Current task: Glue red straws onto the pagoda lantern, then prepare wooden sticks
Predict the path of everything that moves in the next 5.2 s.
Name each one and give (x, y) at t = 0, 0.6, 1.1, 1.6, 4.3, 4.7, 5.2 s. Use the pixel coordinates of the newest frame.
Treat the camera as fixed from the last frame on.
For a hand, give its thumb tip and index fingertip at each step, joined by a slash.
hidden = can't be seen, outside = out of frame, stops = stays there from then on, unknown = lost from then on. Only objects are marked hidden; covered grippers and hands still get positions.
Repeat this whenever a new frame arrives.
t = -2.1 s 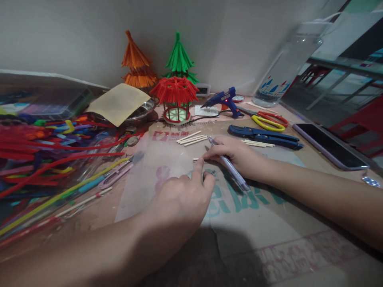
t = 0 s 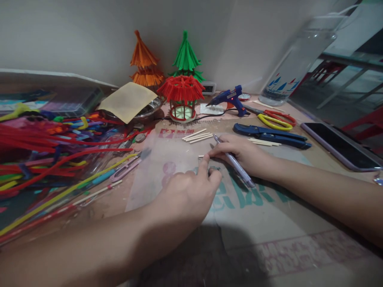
purple pen: (234, 163) (234, 163) (234, 163) (235, 163) (252, 155) stops
right hand: (213, 156)/(208, 158) (212, 156)/(208, 158) (213, 156)/(208, 158) (213, 154)/(208, 153) (220, 154)/(230, 155) stops

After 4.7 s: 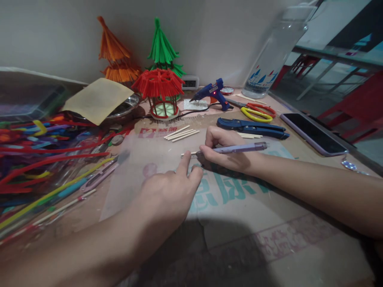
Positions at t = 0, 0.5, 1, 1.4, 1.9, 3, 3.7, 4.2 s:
purple pen: (233, 149) (233, 148) (229, 152) (215, 148) (249, 137) (259, 151) (221, 155) (219, 160)
short wooden stick: (191, 153) (191, 153) (191, 153) (185, 147) hidden hidden hidden hidden
short wooden stick: hidden hidden hidden hidden hidden (230, 149) (190, 152) (191, 153)
right hand: (201, 149)/(212, 150) (202, 148)/(211, 149) (201, 150)/(203, 151) (195, 142)/(196, 145) (224, 124)/(218, 129) (233, 149)/(233, 148) (200, 149)/(199, 150) (198, 153)/(194, 155)

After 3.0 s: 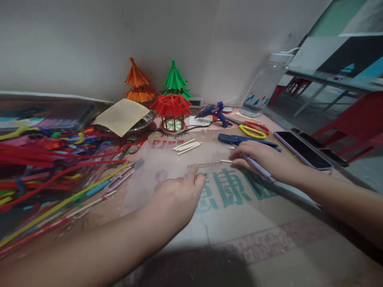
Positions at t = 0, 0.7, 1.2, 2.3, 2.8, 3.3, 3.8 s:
purple pen: (254, 163) (221, 166) (220, 170) hidden (221, 170) stops
short wooden stick: (229, 161) (194, 162) stops
right hand: (231, 161)/(231, 160) (203, 160)/(202, 161) (202, 163)/(197, 165) unknown

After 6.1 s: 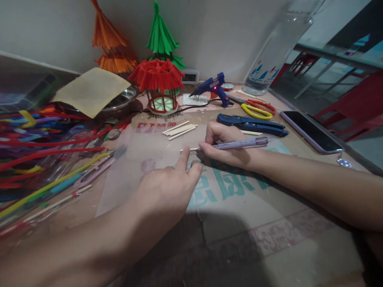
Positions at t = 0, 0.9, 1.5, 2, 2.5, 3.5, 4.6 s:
purple pen: (233, 145) (233, 145) (233, 144) (233, 144) (236, 140) (232, 144) (217, 147)
left hand: (181, 181)/(191, 164) (181, 180)/(190, 170) (181, 179)/(190, 170) (181, 179)/(190, 169) (183, 178)/(187, 172) (182, 179)/(189, 170) (179, 180)/(186, 175)
right hand: (199, 147)/(212, 147) (200, 147)/(212, 147) (200, 146)/(212, 146) (200, 145)/(212, 145) (201, 141)/(212, 141) (200, 145)/(211, 146) (198, 141)/(198, 142)

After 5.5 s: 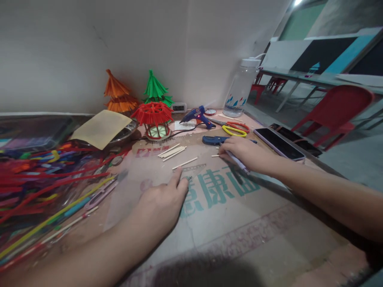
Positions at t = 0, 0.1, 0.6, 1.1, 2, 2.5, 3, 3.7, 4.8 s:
purple pen: (235, 159) (231, 164) (232, 168) (196, 163) (204, 169) stops
short wooden stick: (185, 163) (185, 163) (185, 163) (179, 159) stops
short wooden stick: (220, 155) (213, 162) (211, 165) (200, 166) (181, 167) stops
left hand: (171, 194)/(179, 189) (171, 194)/(180, 189) (172, 195)/(180, 188) (171, 195)/(182, 184) (172, 195)/(185, 181) (172, 196)/(184, 186) stops
right hand: (221, 155)/(221, 159) (214, 159)/(214, 163) (213, 163)/(214, 166) (181, 160)/(183, 162) (189, 164)/(188, 167) (189, 166)/(185, 167) stops

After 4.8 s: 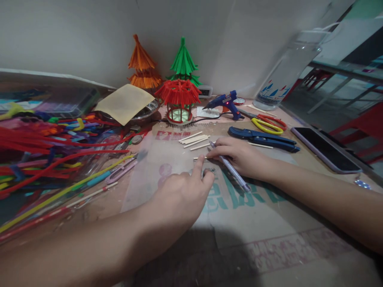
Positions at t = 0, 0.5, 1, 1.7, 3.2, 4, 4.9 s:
purple pen: (230, 167) (229, 167) (248, 153) (242, 155) (241, 157) (241, 157) (219, 154)
right hand: (212, 159)/(208, 160) (212, 159)/(208, 159) (212, 152)/(223, 153) (211, 156)/(222, 156) (212, 155)/(222, 158) (212, 155)/(222, 157) (203, 144)/(203, 146)

